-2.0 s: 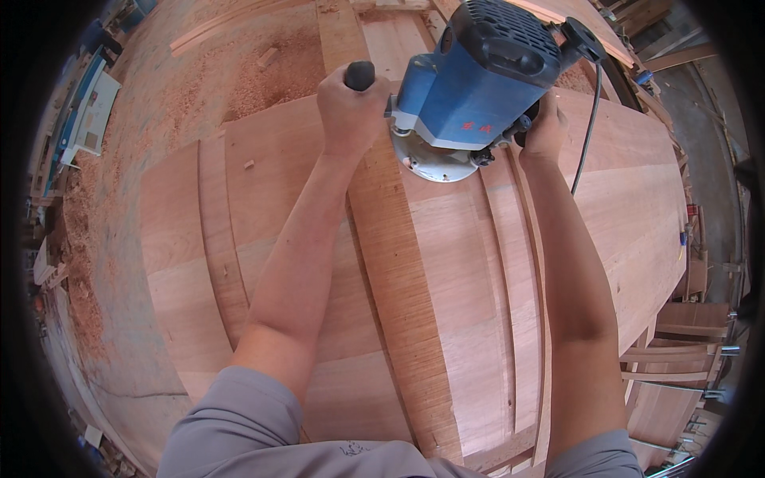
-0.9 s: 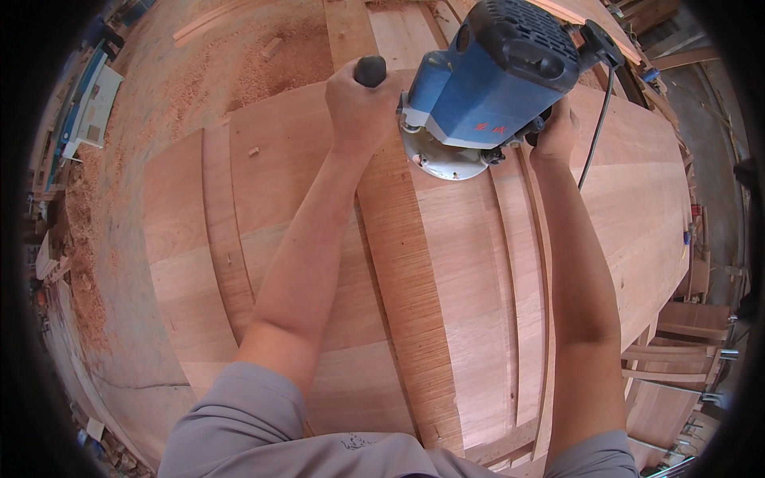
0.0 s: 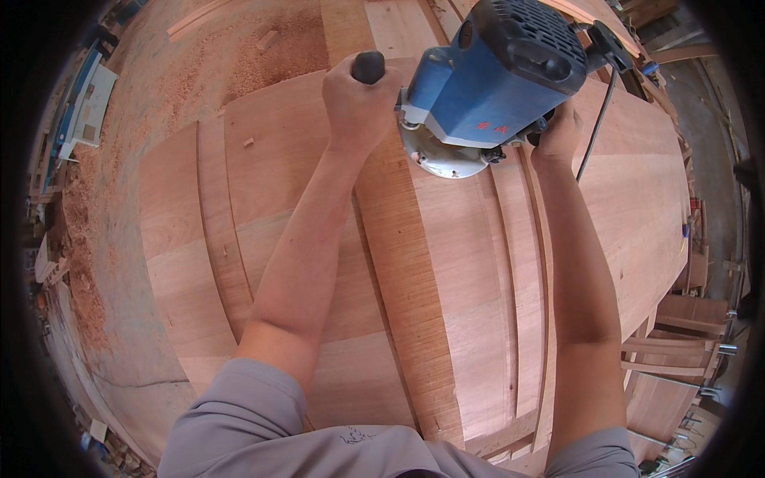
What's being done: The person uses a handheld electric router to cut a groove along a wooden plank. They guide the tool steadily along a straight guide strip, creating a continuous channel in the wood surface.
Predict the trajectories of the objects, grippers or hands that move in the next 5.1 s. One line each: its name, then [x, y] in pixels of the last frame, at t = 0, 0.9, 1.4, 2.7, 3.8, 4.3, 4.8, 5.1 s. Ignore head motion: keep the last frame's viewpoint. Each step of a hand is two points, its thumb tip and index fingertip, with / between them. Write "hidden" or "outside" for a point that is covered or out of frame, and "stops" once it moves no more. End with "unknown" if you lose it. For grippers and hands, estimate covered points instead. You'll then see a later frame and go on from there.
right hand: [560, 84]/[544, 100] [562, 91]/[546, 105] [562, 94]/[547, 106] [568, 90]/[547, 94] [572, 90]/[548, 91] [575, 91]/[551, 90] stops

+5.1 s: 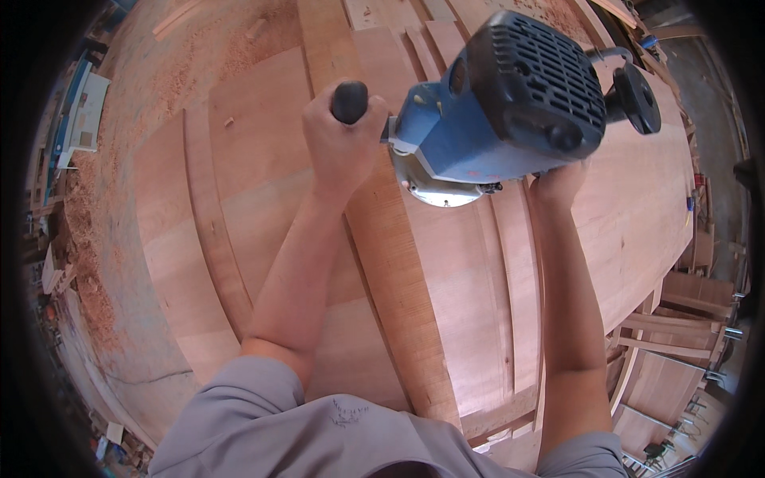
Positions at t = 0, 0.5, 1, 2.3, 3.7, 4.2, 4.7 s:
blue electric plunge router: [484, 119] [505, 175] [498, 152] [494, 120] [508, 143] [517, 149] [522, 154]
left hand: [376, 99]/[366, 116] [401, 151]/[396, 161] [402, 131]/[395, 140] [389, 102]/[384, 111] [394, 114]/[384, 124] stops
right hand: [573, 120]/[549, 116] [591, 173]/[566, 189] [584, 149]/[558, 166] [579, 119]/[552, 137] [593, 140]/[565, 161] [597, 148]/[570, 164] [602, 154]/[574, 169]

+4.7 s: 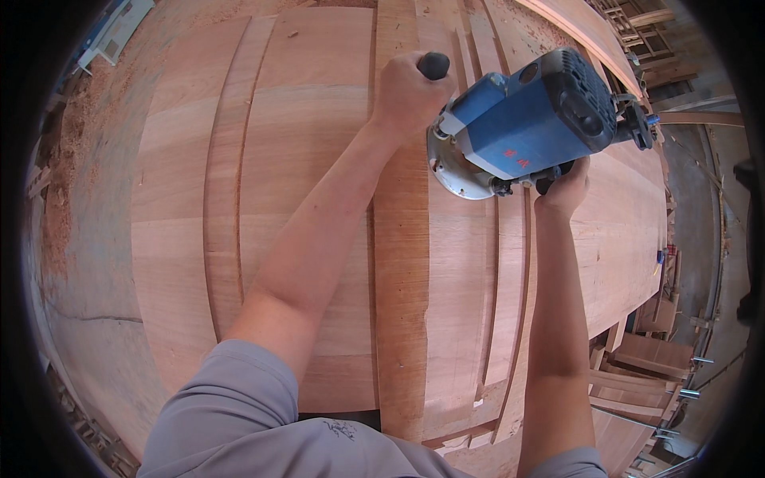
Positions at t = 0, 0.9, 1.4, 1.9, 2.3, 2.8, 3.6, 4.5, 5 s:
blue electric plunge router: [527, 128] [519, 133] [518, 135] [525, 130] [526, 129] [526, 134] [533, 136] [535, 138] [536, 142]
left hand: [447, 78]/[436, 85] [445, 79]/[436, 81] [446, 79]/[437, 77] [446, 79]/[434, 84] [446, 77]/[432, 86] [455, 72]/[445, 76] [455, 65]/[444, 71] stops
right hand: [587, 145]/[564, 156] [589, 148]/[563, 150] [587, 152]/[563, 152] [589, 155]/[565, 154] [586, 151]/[564, 146] [586, 156]/[573, 144] [590, 157]/[580, 143] [589, 164]/[579, 150] [591, 170]/[580, 155]

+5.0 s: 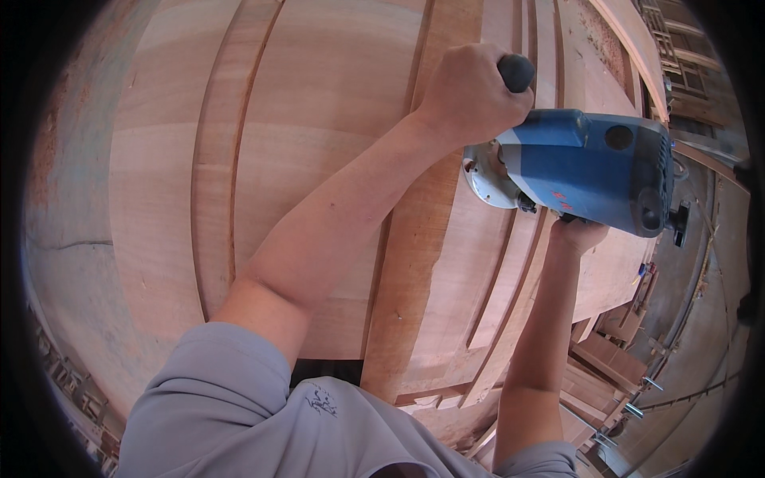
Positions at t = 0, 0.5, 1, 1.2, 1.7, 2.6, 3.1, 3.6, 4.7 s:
blue electric plunge router: [570, 168] [570, 171] [571, 174] [570, 176] [574, 177] [578, 180] [580, 183] [583, 185] [583, 191]
left hand: [521, 85]/[511, 83] [524, 83]/[510, 86] [527, 85]/[513, 85] [529, 89]/[517, 82] [530, 85]/[517, 85] [531, 90]/[519, 82] [531, 84]/[520, 81] [534, 86]/[524, 80] [539, 87]/[528, 81]
right hand: [610, 202]/[604, 183] [609, 204]/[603, 184] [610, 206]/[605, 187] [609, 209]/[604, 188] [617, 211]/[609, 189] [619, 211]/[613, 185] [620, 213]/[612, 188] [627, 211]/[617, 184] [619, 215]/[611, 193]

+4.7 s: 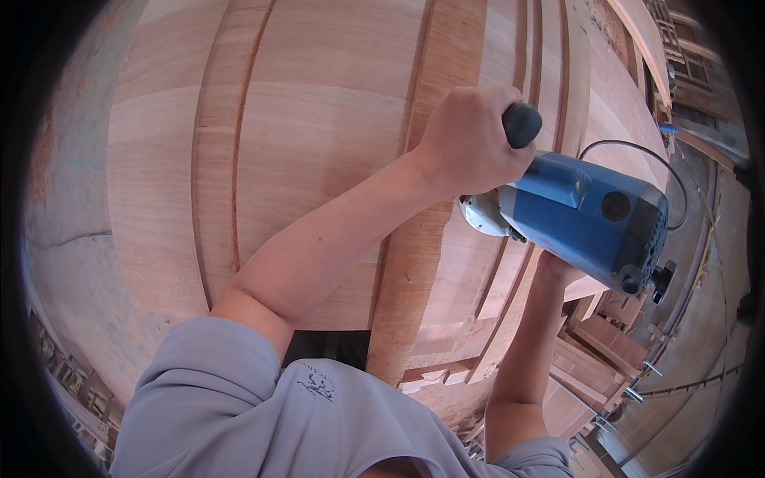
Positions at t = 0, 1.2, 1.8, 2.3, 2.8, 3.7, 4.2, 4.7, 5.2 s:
blue electric plunge router: [565, 219] [561, 224] [556, 195] [555, 196] [562, 198] [565, 215] [569, 224] [576, 227] [576, 232]
left hand: [525, 136]/[515, 130] [524, 139]/[516, 134] [512, 126]/[498, 124] [520, 129]/[507, 130] [519, 127]/[502, 134] [521, 144]/[504, 141] [527, 150]/[513, 150] [533, 144]/[520, 149] [535, 148]/[521, 153]
right hand: [603, 234]/[600, 210] [598, 244]/[591, 215] [596, 231]/[576, 221] [600, 232]/[573, 231] [607, 230]/[580, 228] [611, 250]/[581, 244] [612, 260]/[584, 257] [615, 264]/[588, 259] [615, 266]/[591, 262]

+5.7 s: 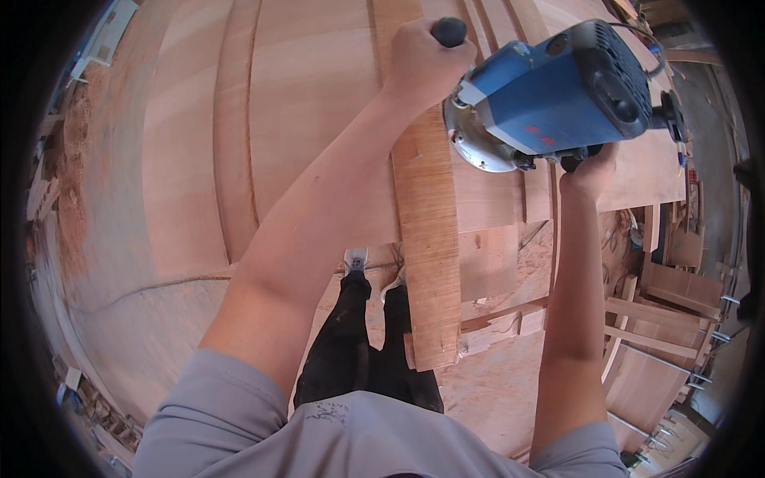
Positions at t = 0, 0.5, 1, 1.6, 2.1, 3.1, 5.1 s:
blue electric plunge router: [547, 100] [553, 102] [562, 102] [569, 105] [577, 111] [582, 107] [576, 110]
left hand: [465, 46]/[455, 53] [469, 42]/[456, 51] [474, 42]/[464, 40] [481, 36]/[466, 35] [486, 32]/[474, 28] [492, 34]/[481, 31] [485, 30]/[472, 36]
right hand: [618, 125]/[595, 117] [622, 123]/[601, 113] [624, 129]/[611, 115] [631, 136]/[618, 120] [632, 144]/[622, 128] [640, 145]/[625, 128] [641, 149]/[621, 135]

